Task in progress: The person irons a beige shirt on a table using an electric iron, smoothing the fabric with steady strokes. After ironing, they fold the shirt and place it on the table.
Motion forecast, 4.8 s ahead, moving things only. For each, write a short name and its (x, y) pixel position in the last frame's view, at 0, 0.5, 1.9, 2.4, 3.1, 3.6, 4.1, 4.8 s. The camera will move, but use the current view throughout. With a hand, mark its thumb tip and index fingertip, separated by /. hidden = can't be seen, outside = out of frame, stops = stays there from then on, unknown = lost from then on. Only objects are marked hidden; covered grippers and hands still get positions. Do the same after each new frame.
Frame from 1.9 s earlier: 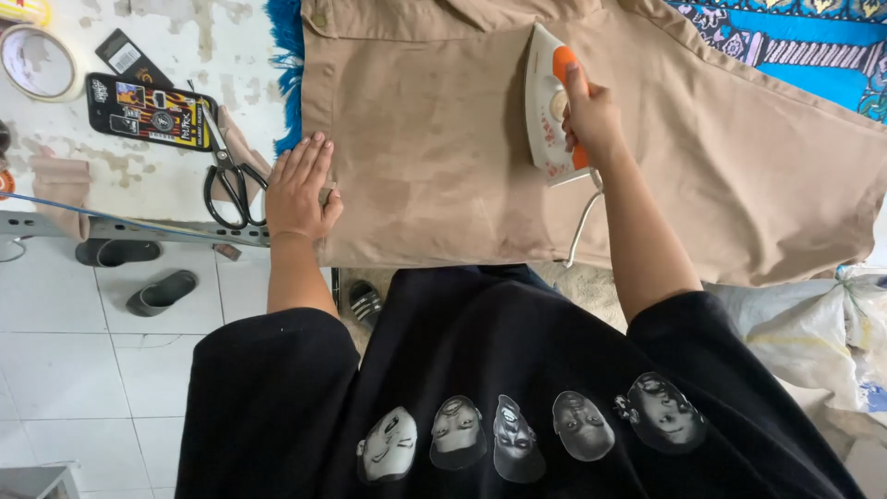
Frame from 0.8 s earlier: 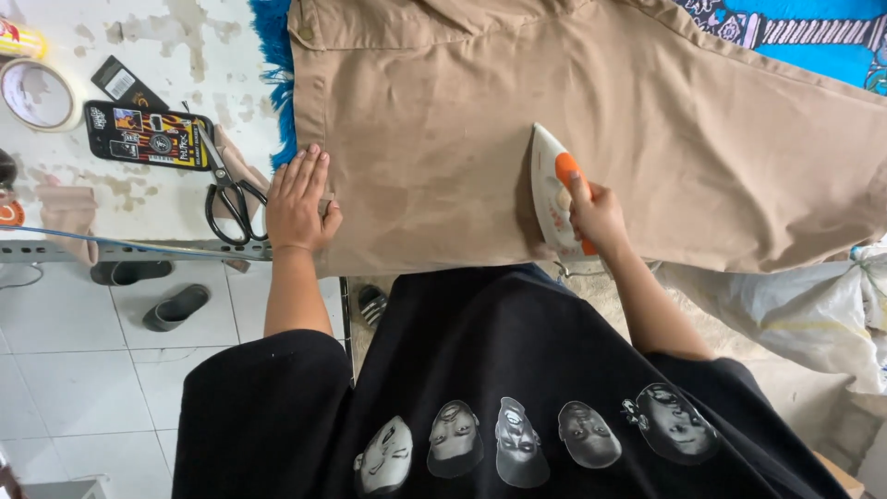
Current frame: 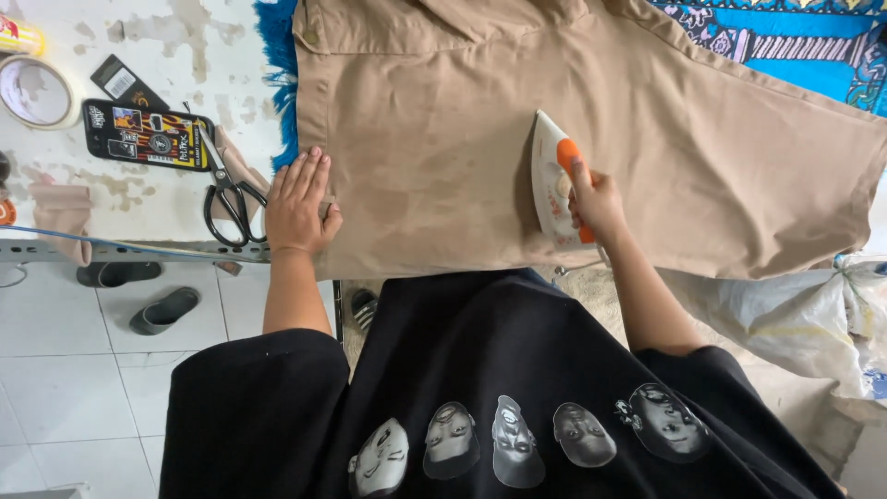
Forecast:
white and orange electric iron: (561, 180) (549, 156) (574, 137) (574, 111) (599, 121) (561, 208) (465, 252) (479, 259)
left hand: (335, 207)/(328, 156) (331, 204)/(326, 156) (331, 205)/(326, 155) (331, 206)/(326, 157) (333, 206)/(326, 156) (334, 209)/(327, 159) (334, 205)/(328, 156) (346, 256)/(320, 219)
right hand: (573, 160)/(568, 199) (561, 129)/(562, 178) (588, 105)/(585, 159) (590, 72)/(588, 117) (629, 71)/(606, 120) (572, 200)/(577, 220) (454, 261)/(466, 275) (471, 249)/(482, 279)

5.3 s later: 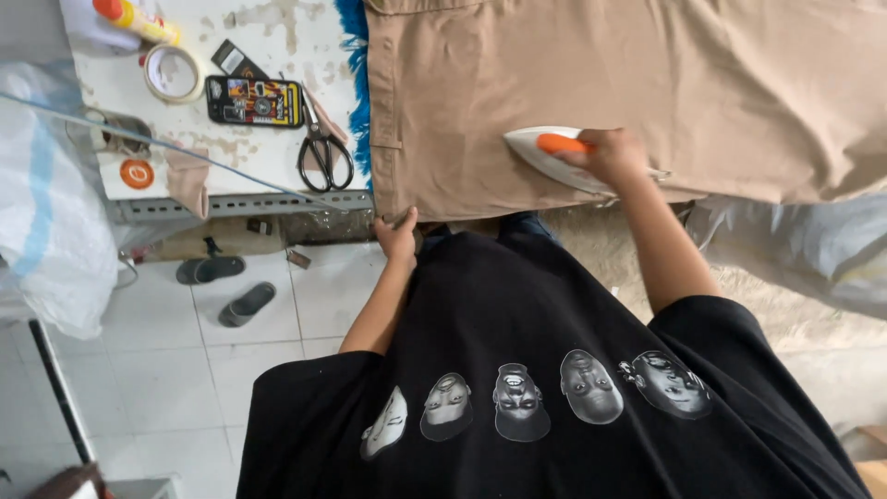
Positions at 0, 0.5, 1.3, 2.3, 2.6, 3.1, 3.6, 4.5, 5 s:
white and orange electric iron: (561, 155) (532, 167) (501, 189) (556, 164) (478, 159) (504, 148) (467, 82) (459, 146) (465, 133)
beige shirt: (603, 97) (602, 79) (602, 71) (600, 60) (584, 55) stops
left hand: (414, 199)/(377, 213) (443, 210)/(423, 211) (425, 220)/(417, 220) (501, 219)/(494, 219) (493, 221)/(481, 214) (413, 197)/(399, 202) (404, 204)/(399, 209) stops
right hand: (557, 158)/(575, 143) (531, 171)/(549, 154) (500, 197)/(514, 174) (557, 173)/(571, 151) (468, 160)/(491, 139) (505, 158)/(523, 134) (449, 74)/(470, 63) (460, 152)/(476, 127) (468, 141)/(477, 126)

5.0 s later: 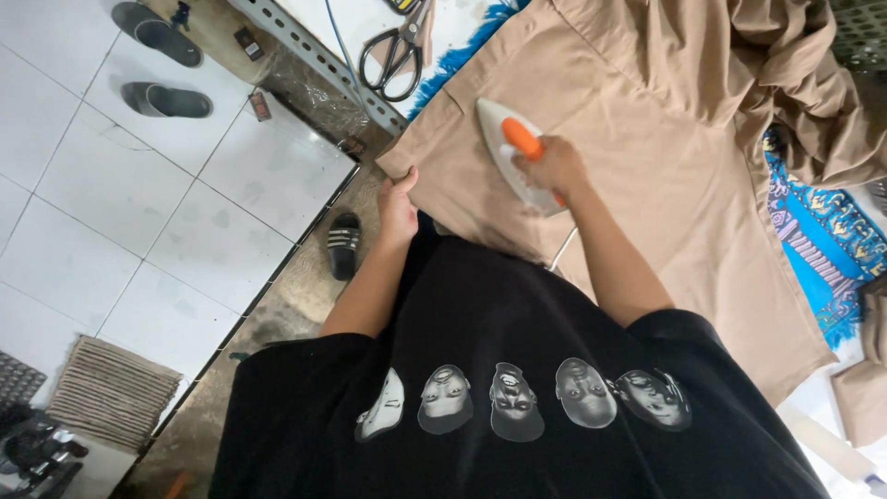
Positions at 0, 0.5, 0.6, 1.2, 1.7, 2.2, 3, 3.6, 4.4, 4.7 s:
white and orange electric iron: (517, 152) (506, 167) (506, 178) (546, 109) (506, 198) (517, 190) (500, 185) (482, 186) (482, 185) (545, 211)
left hand: (418, 161)/(407, 161) (417, 163)/(403, 160) (417, 164)/(405, 162) (419, 160)/(406, 159) (451, 187)/(428, 185) (451, 190)/(433, 189) (444, 190)/(429, 188) (428, 183)/(426, 189) (421, 180)/(425, 183) (452, 181)/(420, 194)
right hand: (515, 161)/(529, 155) (512, 180)/(524, 167) (512, 190)/(523, 180) (551, 109)/(567, 100) (511, 208)/(526, 197) (510, 188)/(536, 190) (488, 186)/(507, 187) (481, 203)/(493, 189) (488, 199)/(498, 188) (542, 220)/(554, 215)

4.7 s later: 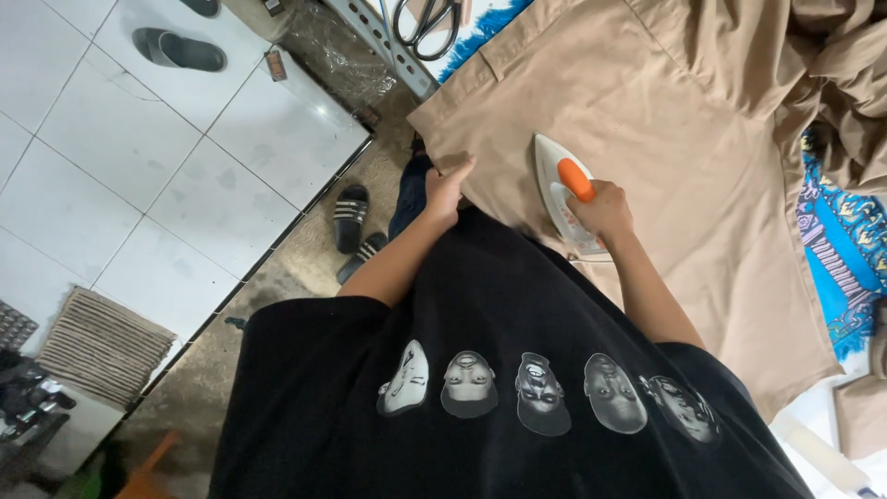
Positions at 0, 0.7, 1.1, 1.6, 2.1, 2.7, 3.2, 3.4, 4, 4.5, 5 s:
white and orange electric iron: (570, 193) (606, 212) (648, 153) (638, 163) (612, 142) (546, 198) (524, 240) (559, 213) (553, 249) (552, 270) (603, 339)
beige shirt: (658, 159) (668, 155) (668, 171) (607, 207) stops
left hand: (480, 150)/(442, 164) (517, 136)/(444, 158) (503, 144)/(440, 159) (492, 134)/(433, 116) (554, 98)/(570, 69) (475, 215)/(476, 186) (471, 214)/(474, 184) (470, 216)/(472, 185) (470, 214)/(471, 181) (471, 217)/(470, 183) (504, 142)/(526, 103)
right hand: (566, 201)/(578, 198) (611, 214)/(612, 222) (652, 159)/(652, 163) (642, 162)/(646, 169) (631, 118)/(621, 149) (550, 178)/(554, 198) (525, 230)/(533, 253) (569, 195)/(568, 214) (559, 237)/(557, 256) (544, 277)/(553, 283) (612, 333)/(612, 341)

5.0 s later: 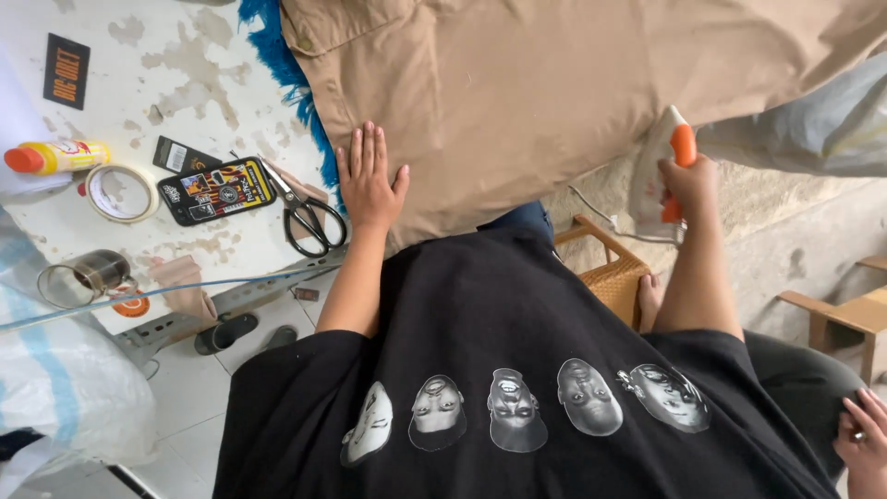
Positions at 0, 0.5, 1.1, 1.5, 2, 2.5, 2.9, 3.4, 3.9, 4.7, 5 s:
white and orange electric iron: (664, 175) (634, 88) (524, 134) (578, 124) (497, 164) (462, 175) (511, 163) (495, 169) (456, 184) (512, 164) (467, 177)
beige shirt: (547, 72) (547, 72) (568, 75) (560, 70) (546, 55) (535, 54) (530, 54) (529, 60) (522, 49) (523, 57) (524, 48)
left hand: (405, 166)/(379, 128) (537, 243)/(522, 223) (444, 185)/(447, 178) (451, 199)/(431, 202) (443, 198)/(417, 200) (417, 196)/(399, 195) (418, 200)/(397, 198) (404, 214)/(396, 206) (401, 206)/(392, 200) (396, 220)/(394, 207) (397, 212)/(394, 200)
right hand: (665, 163)/(674, 165) (631, 115)/(640, 81) (513, 151)/(535, 123) (572, 138)/(591, 111) (487, 182)/(512, 145) (447, 193)/(472, 160) (499, 180)/(526, 148) (483, 184)/(512, 150) (442, 199)/(469, 166) (503, 179)/(528, 149) (448, 209)/(476, 173)

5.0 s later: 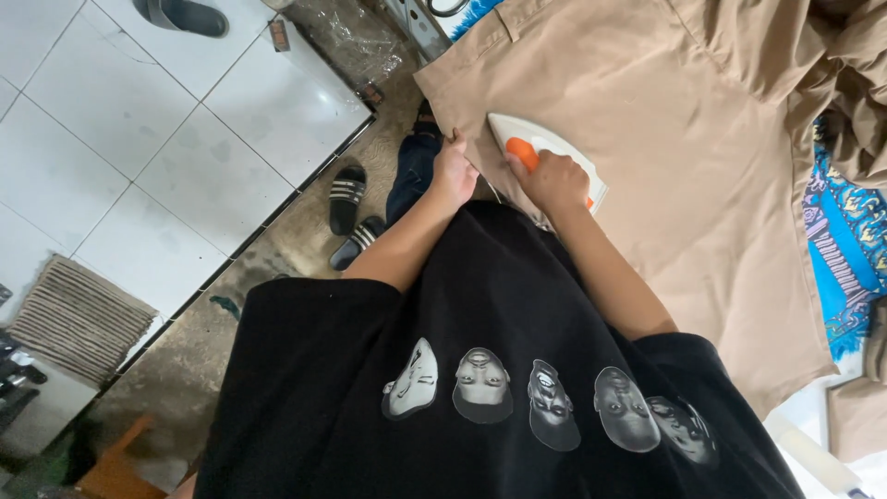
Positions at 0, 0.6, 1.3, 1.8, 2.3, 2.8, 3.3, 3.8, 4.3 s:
white and orange electric iron: (541, 161) (549, 173) (530, 144) (573, 189) (521, 113) (630, 264) (597, 238) (600, 201) (568, 115)
beige shirt: (665, 144) (666, 146) (673, 147) (668, 149) (656, 144) (653, 170) (646, 185) (665, 177) (671, 155)
left hand: (457, 124)/(459, 120) (458, 124)/(458, 122) (456, 123)/(456, 119) (460, 87)/(443, 90) (445, 91)/(446, 90) (526, 166)/(493, 170) (538, 205)/(525, 204) (457, 98)/(450, 95) (465, 81)/(433, 69)
right hand: (508, 158)/(541, 170) (511, 173)/(543, 184) (511, 141)/(542, 154) (575, 194)/(590, 171) (521, 119)/(533, 102) (631, 283)/(647, 279) (601, 256)/(615, 251) (603, 214)/(616, 205) (567, 120)/(589, 115)

